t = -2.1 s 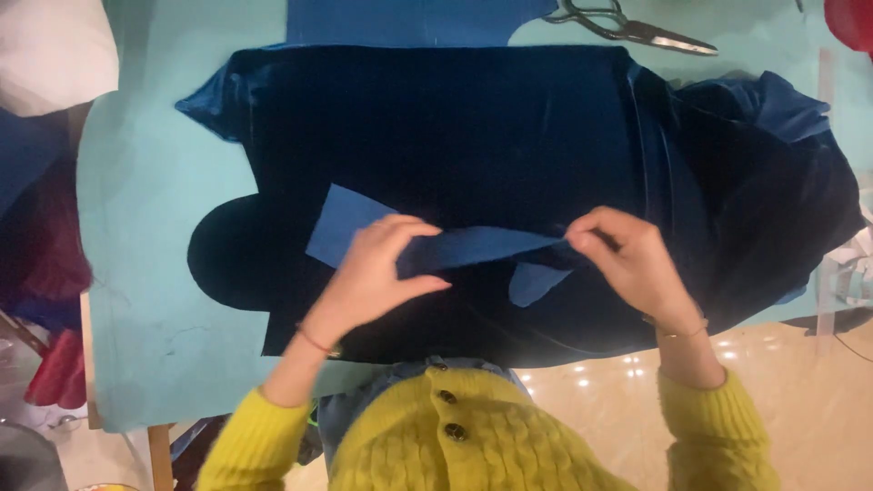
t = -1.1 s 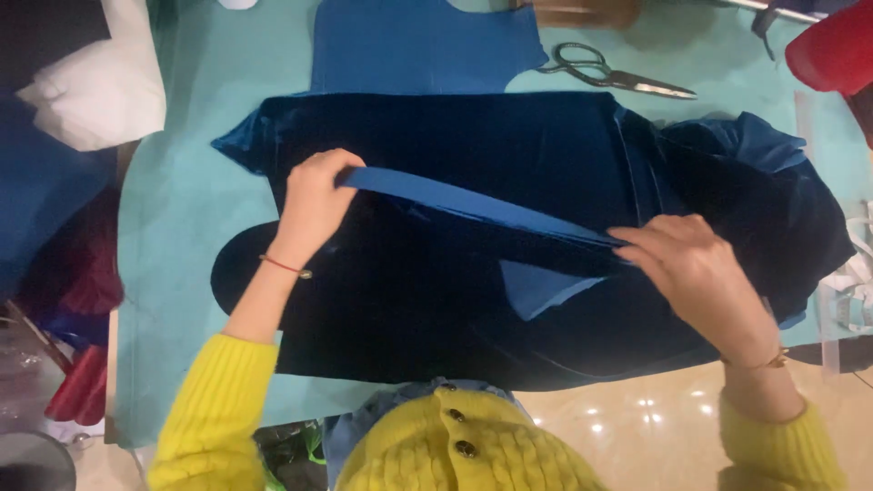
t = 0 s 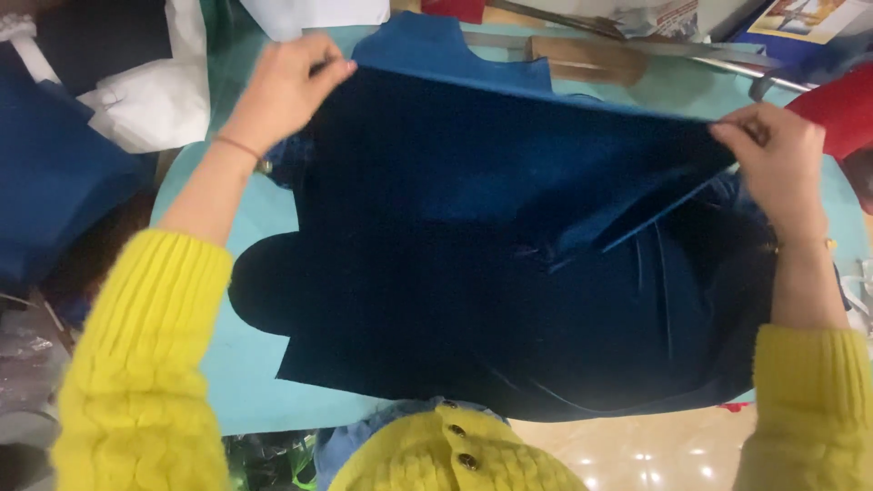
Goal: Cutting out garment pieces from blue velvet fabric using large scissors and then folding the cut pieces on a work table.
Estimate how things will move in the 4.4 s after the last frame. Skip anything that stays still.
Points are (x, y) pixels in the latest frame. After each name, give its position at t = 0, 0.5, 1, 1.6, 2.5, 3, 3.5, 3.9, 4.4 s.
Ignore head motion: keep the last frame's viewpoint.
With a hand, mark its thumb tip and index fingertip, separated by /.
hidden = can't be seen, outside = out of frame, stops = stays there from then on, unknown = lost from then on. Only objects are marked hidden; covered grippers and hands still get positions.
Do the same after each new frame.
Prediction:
cut blue velvet sleeve piece: (525, 170) (448, 203) (449, 239) (446, 258) (446, 264) stops
large dark blue velvet fabric: (532, 300) (532, 300) (532, 300) (532, 300) (532, 300) (635, 318) (620, 322) (619, 323) (637, 317)
left hand: (353, 65)/(341, 77) (311, 235)/(304, 238) (311, 288)/(313, 287) (309, 316)/(307, 312) (426, 362)/(426, 358) (447, 404)/(444, 389) (445, 402)/(436, 392) stops
right hand: (718, 125)/(724, 128) (616, 289)/(619, 294) (560, 327)/(561, 325) (548, 352)/(549, 352) (609, 345)/(619, 342) (542, 416)/(546, 406) (544, 398)/(546, 395) (552, 407)/(556, 391) (636, 432)/(628, 419)

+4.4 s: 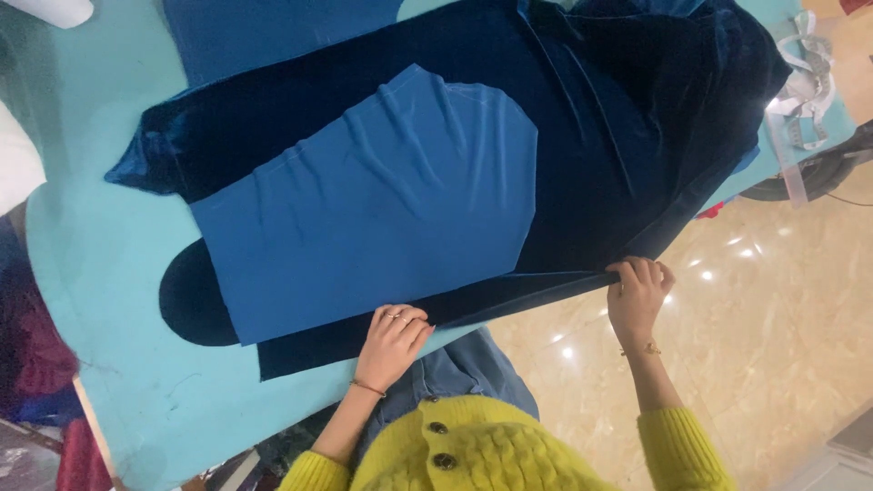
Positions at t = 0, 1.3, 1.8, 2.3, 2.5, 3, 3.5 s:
large dark blue velvet fabric: (562, 170) (529, 118) stops
left hand: (433, 327)/(421, 330) (445, 296)/(443, 289) (447, 300)/(445, 295) (451, 305)/(446, 305) (435, 306)/(431, 303) (261, 321)/(240, 337) (239, 334)/(224, 336)
right hand: (621, 278)/(610, 271) (562, 141)/(574, 133) (539, 177)/(551, 153) (555, 189)/(561, 169) (549, 188)/(560, 171) (536, 215)/(543, 195) (567, 213)/(561, 206)

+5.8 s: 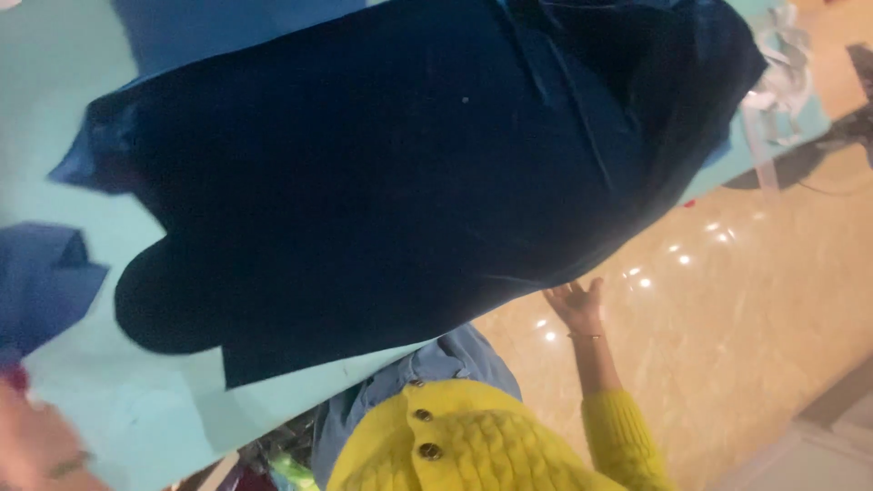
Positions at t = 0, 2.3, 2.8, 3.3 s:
large dark blue velvet fabric: (423, 184) hidden hidden (429, 137)

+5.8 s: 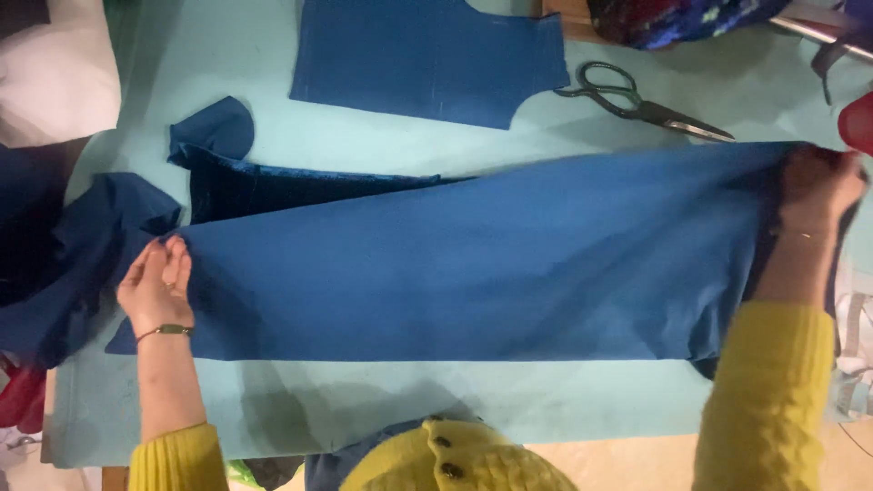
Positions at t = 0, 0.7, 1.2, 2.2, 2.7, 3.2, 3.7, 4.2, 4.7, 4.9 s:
large dark blue velvet fabric: (477, 266) (476, 263) (465, 273) (445, 413) (774, 249) (403, 243) (436, 285) (433, 321) (437, 311) (433, 311)
left hand: (158, 248)/(157, 243) (145, 367)/(123, 364) (210, 354)/(217, 371) (51, 377)/(72, 377) unknown
right hand: (807, 156)/(811, 153) (694, 336)/(707, 331) (651, 373)/(634, 362) (832, 384)/(819, 366) (782, 215)/(778, 214) (768, 300)/(768, 271) (720, 332)/(714, 330) (720, 363)/(740, 359) (567, 275)/(581, 252) (568, 273)/(581, 249)

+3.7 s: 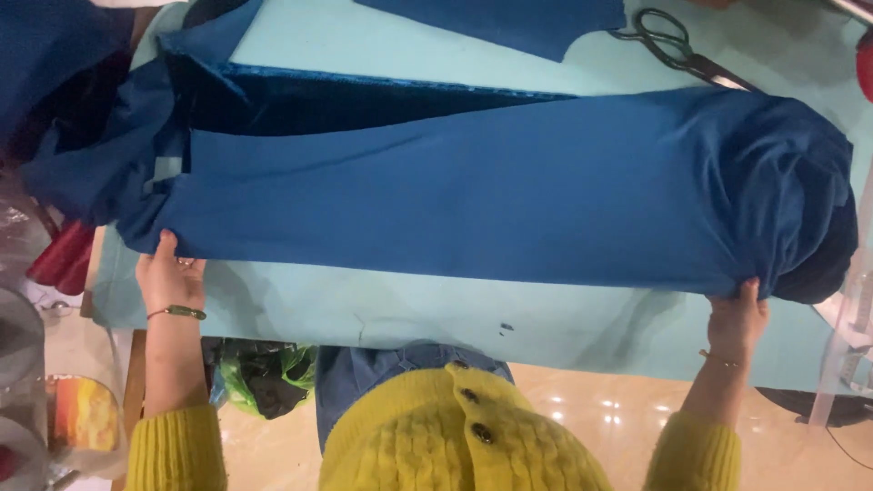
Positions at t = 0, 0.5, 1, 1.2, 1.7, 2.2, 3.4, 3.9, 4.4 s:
cut blue velvet sleeve piece: (106, 153) (106, 153) (106, 153) (106, 153) (106, 153) (106, 153) (106, 153) (45, 110) (209, 57)
large dark blue velvet fabric: (491, 191) (483, 227) (486, 222) (481, 223) (458, 222) (440, 215) (448, 210) stops
left hand: (168, 233)/(170, 225) (148, 285)/(111, 278) (279, 194)/(259, 176) (253, 187)/(241, 184) (230, 185)/(213, 182) (192, 234)/(172, 229) (157, 177)/(131, 142) outside (220, 9)/outside
right hand: (751, 276)/(742, 278) (745, 309)/(764, 306) (613, 203)/(630, 181) (613, 203)/(628, 182) (620, 204)/(639, 184) (684, 306)/(709, 296) (682, 312)/(705, 302) (674, 312)/(695, 302) (670, 310)/(691, 298)

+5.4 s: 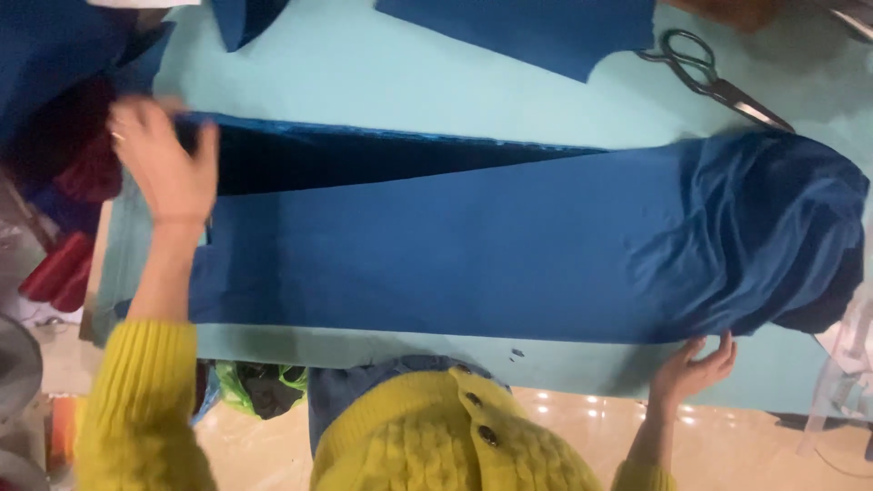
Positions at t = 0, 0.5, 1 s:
left hand: (209, 129)/(183, 115) (250, 213)/(233, 206) (225, 232)/(219, 228)
right hand: (706, 340)/(727, 331) (654, 192)/(656, 162) (672, 171)/(672, 161)

